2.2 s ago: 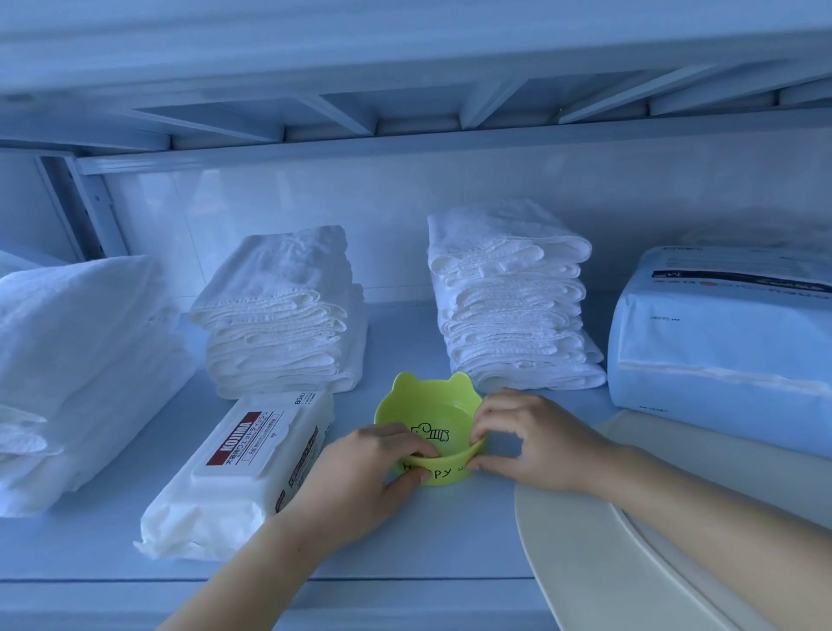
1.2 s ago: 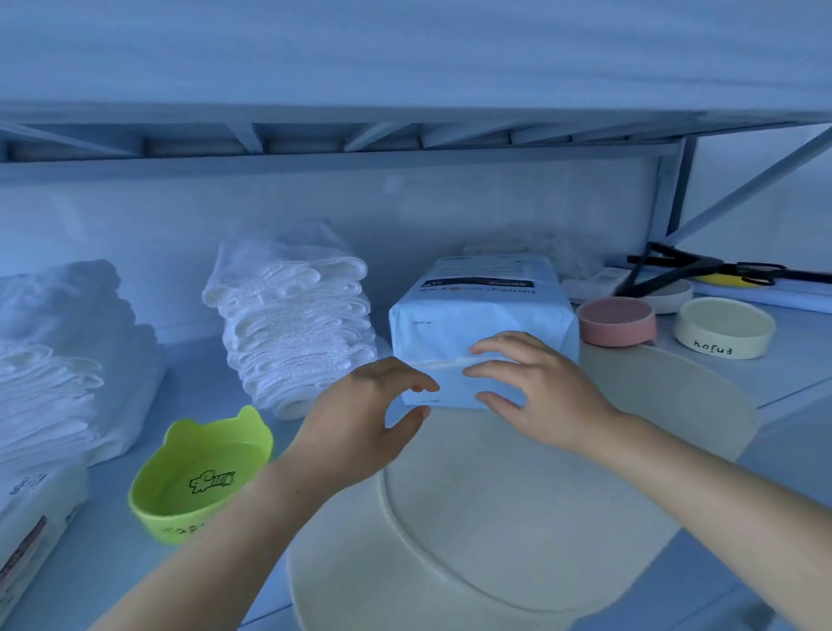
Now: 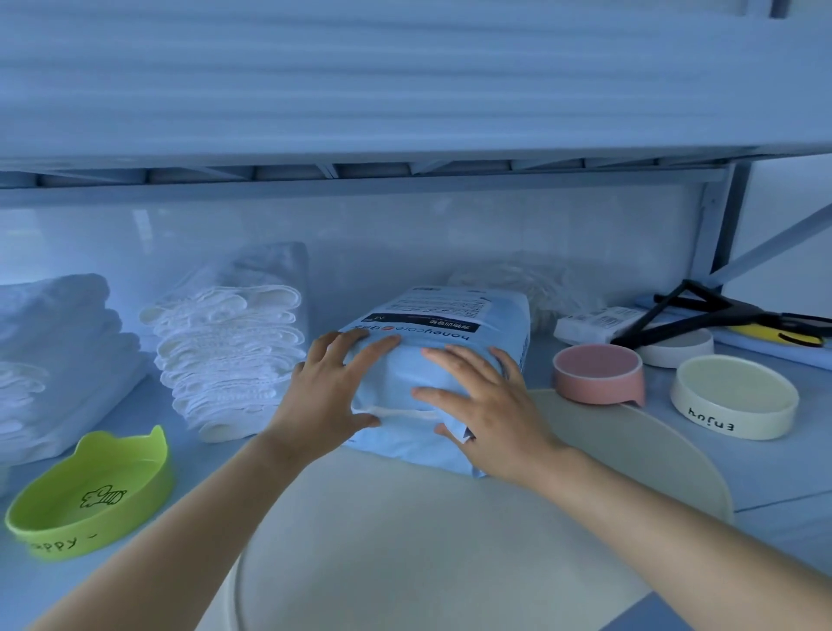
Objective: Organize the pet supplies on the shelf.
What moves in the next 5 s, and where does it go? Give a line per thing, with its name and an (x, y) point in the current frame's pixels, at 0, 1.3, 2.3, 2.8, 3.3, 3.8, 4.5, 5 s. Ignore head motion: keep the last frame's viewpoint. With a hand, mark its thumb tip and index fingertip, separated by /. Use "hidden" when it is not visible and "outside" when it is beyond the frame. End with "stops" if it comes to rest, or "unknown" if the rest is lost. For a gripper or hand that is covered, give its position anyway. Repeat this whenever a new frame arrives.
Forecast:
blue Honeycare training pad pack: (435, 367) (429, 393) (505, 400) (541, 389) (532, 333) (505, 308) (450, 297) (440, 294)
left hand: (379, 424)/(392, 333) (372, 447)/(374, 443) (415, 438)/(428, 451) (462, 429)/(471, 399) (480, 461)/(505, 384) (442, 372)/(465, 320) (380, 300)/(421, 243) (418, 318)/(416, 266)
right hand: (441, 432)/(419, 394) (490, 467)/(490, 447) (526, 506)/(529, 392) (577, 477)/(564, 383) (562, 415)/(557, 349) (566, 365)/(541, 323) (533, 307)/(494, 251) (506, 316)/(488, 248)

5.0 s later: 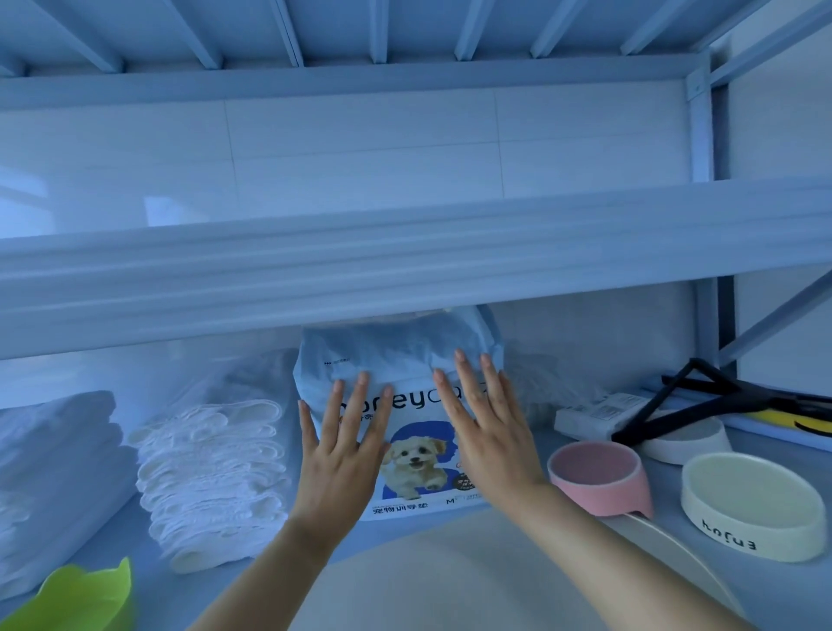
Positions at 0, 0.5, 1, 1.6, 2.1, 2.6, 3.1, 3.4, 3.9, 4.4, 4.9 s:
pink pet bowl: (599, 477) (599, 477) (599, 477) (599, 477) (599, 477) (599, 477) (593, 477) (592, 477) (595, 472) (600, 457) (614, 452)
left hand: (386, 432)/(378, 383) (387, 480)/(398, 414) (365, 522)/(398, 457) (412, 507)/(415, 464) (434, 536)/(431, 520) (434, 543)/(433, 518) (569, 506)/(566, 472) (579, 509)/(572, 471) (580, 491)/(582, 461) (572, 457)/(581, 420) (590, 417)/(607, 407)
right hand: (479, 424)/(445, 363) (465, 454)/(436, 400) (457, 478)/(444, 421) (461, 501)/(441, 450) (491, 526)/(470, 494) (504, 520)/(479, 494) (604, 511)/(583, 479) (610, 512)/(589, 483) (614, 490)/(599, 466) (630, 463)/(605, 423) (644, 449)/(615, 424)

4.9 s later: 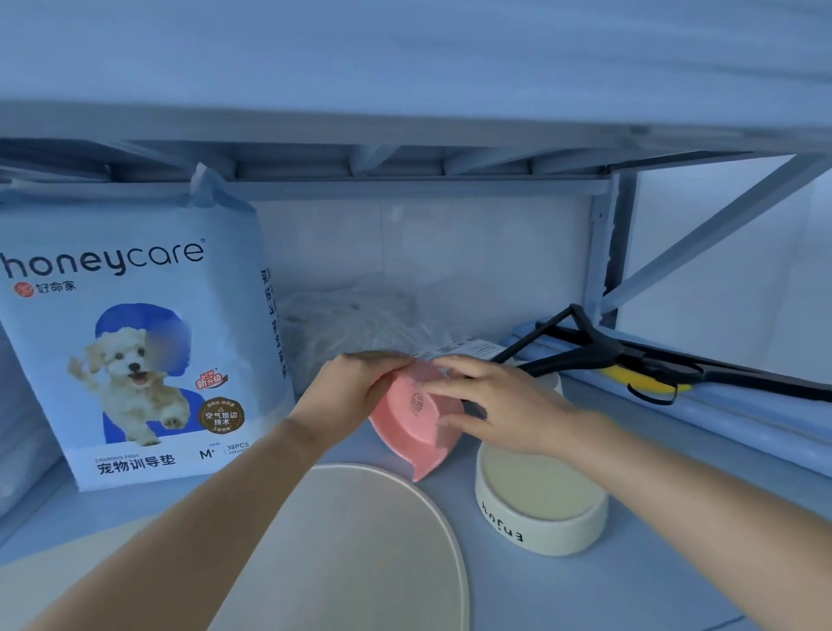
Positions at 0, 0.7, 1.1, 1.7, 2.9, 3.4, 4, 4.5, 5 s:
pink pet bowl: (416, 416) (405, 410) (389, 419) stops
beige oval pet mat: (299, 566) (299, 566) (299, 566) (299, 566) (299, 566) (299, 566) (299, 566) outside outside
left hand: (391, 374)/(415, 362) (376, 400)/(393, 372) (376, 439)/(378, 432) (380, 432)/(385, 428) (182, 557)/(183, 541) outside outside outside (35, 520)/(35, 525)
right hand: (437, 418)/(415, 385) (443, 414)/(428, 407) (415, 422)/(408, 413) (426, 421)/(424, 419) (226, 559)/(216, 518) (28, 602)/(54, 545) (42, 558)/(84, 530) (82, 526)/(119, 517) (145, 500)/(168, 499)

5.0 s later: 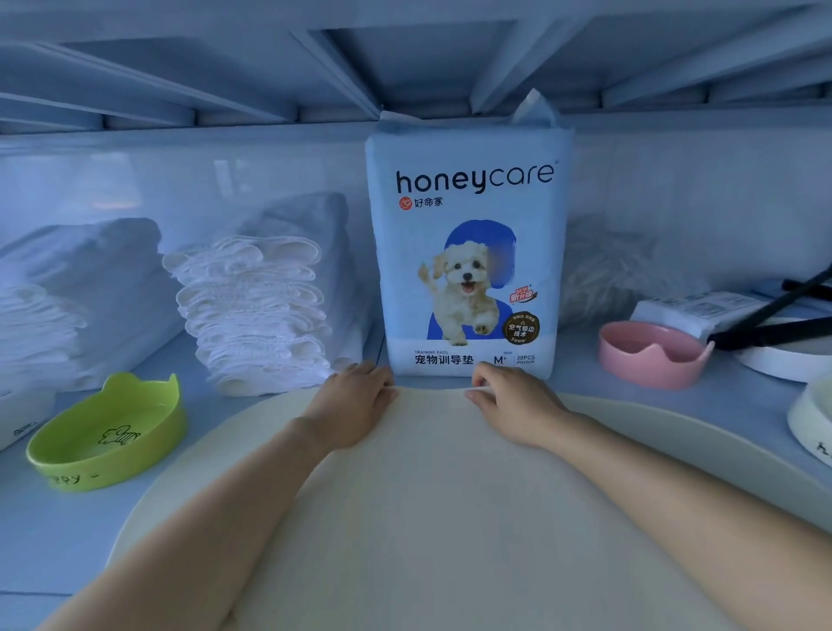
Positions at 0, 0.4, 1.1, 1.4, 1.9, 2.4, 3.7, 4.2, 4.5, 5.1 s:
cream pet bowl with paw print: (814, 419) (814, 419) (814, 419) (814, 419) (814, 419) (814, 419) (814, 419) outside outside outside
beige oval pet mat: (494, 520) (490, 516) (495, 517) (499, 518) (500, 529) (513, 484) stops
left hand: (389, 387)/(383, 391) (380, 381)/(378, 382) (383, 388)/(385, 379) (379, 388)/(382, 377) (401, 416)/(407, 395) (448, 425)/(451, 399) outside outside outside outside
right hand: (467, 386)/(480, 389) (456, 382)/(472, 385) (470, 386)/(467, 382) (464, 385)/(465, 381) (456, 403)/(459, 400) (476, 424)/(472, 400) outside outside outside outside

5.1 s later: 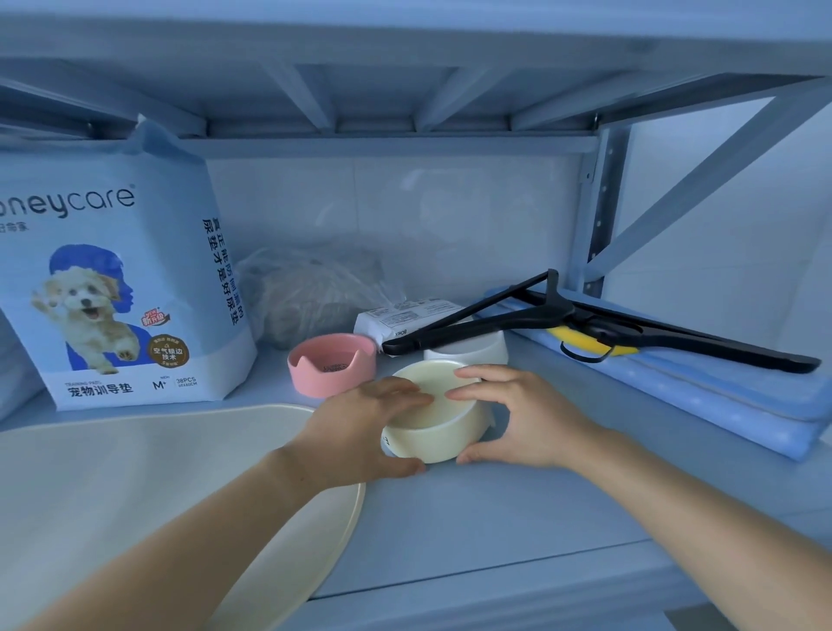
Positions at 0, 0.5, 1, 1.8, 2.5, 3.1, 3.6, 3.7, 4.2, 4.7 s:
cream pet bowl with paw print: (435, 412) (424, 406) (417, 385) (421, 402) (406, 398) (405, 410) (408, 414) (408, 415) (411, 417) (412, 421)
left hand: (428, 469)/(436, 391) (378, 449)/(404, 399) (350, 394)/(390, 349) (404, 338)/(447, 329) (390, 399)/(403, 406) (399, 434)/(400, 410) (410, 442)/(393, 417) (415, 441)/(395, 417) (409, 436)/(404, 417) (419, 364)/(419, 368)
right hand: (456, 463)/(440, 393) (434, 440)/(428, 382) (407, 403)/(422, 354) (454, 417)/(427, 363) (457, 418)/(454, 396) (456, 435)/(444, 394) (447, 432)/(459, 409) (448, 432)/(459, 410) (457, 422)/(456, 405) (480, 361)/(469, 353)

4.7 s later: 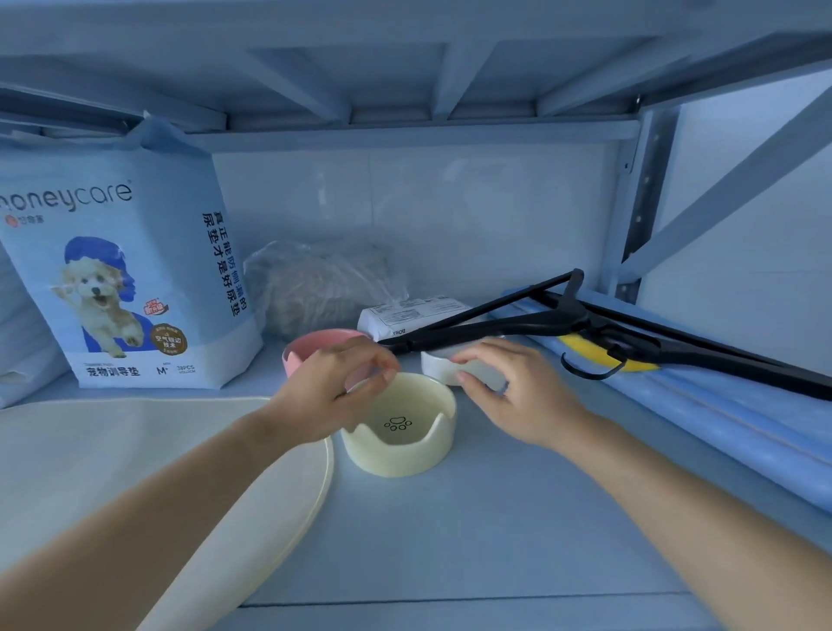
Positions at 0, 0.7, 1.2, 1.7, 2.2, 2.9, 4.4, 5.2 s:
black clothes hanger: (546, 317) (537, 320) (555, 320) (563, 320) (577, 321) (596, 319) (607, 327) (578, 344)
black clothes hanger: (657, 347) (657, 347) (657, 347) (657, 347) (657, 347) (657, 347) (657, 347) (631, 376)
folded blue polka-dot mat: (695, 401) (695, 401) (695, 401) (695, 401) (695, 401) (695, 401) (729, 399) (704, 436)
yellow rounded pet item: (601, 351) (601, 351) (601, 351) (601, 351) (601, 351) (601, 351) (601, 351) (551, 356)
left hand: (392, 370)/(396, 374) (459, 336)/(470, 326) (488, 337)/(498, 333) (490, 301)/(508, 294) (503, 309)/(521, 297) (531, 284)/(558, 267) (702, 409)/(732, 394) (603, 419)/(638, 414)
right hand: (460, 371)/(450, 361) (572, 342)/(562, 327) (627, 339)/(614, 325) (643, 328)/(629, 292) (668, 322)/(636, 288) (641, 342)/(630, 307) (705, 358)/(677, 326) (659, 376)/(645, 348)

